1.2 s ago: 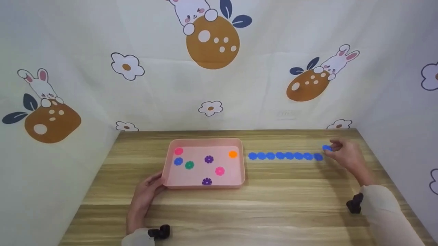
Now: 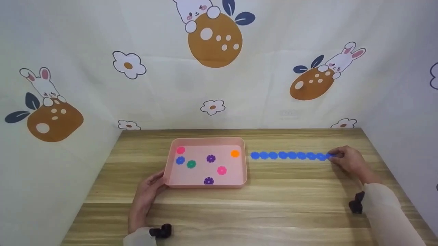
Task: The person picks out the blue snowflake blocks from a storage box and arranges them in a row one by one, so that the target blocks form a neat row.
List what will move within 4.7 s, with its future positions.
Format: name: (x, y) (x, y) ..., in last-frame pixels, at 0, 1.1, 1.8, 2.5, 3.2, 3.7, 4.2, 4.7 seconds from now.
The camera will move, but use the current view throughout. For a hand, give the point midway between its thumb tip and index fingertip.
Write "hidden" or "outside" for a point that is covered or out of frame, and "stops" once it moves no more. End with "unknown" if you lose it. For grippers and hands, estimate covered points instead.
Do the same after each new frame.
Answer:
right hand: (326, 158) (258, 130) (205, 138) (180, 157) (178, 161) (177, 161) (177, 163) (179, 164)

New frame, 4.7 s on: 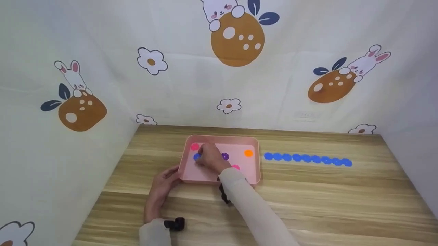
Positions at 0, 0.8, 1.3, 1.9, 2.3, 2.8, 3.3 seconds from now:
blue snowflake block: (197, 157) (211, 146) (235, 143) (289, 143) (326, 142) (359, 153) (359, 163)
right hand: (193, 160) (208, 150) (233, 147) (286, 146) (325, 146) (357, 157) (359, 166)

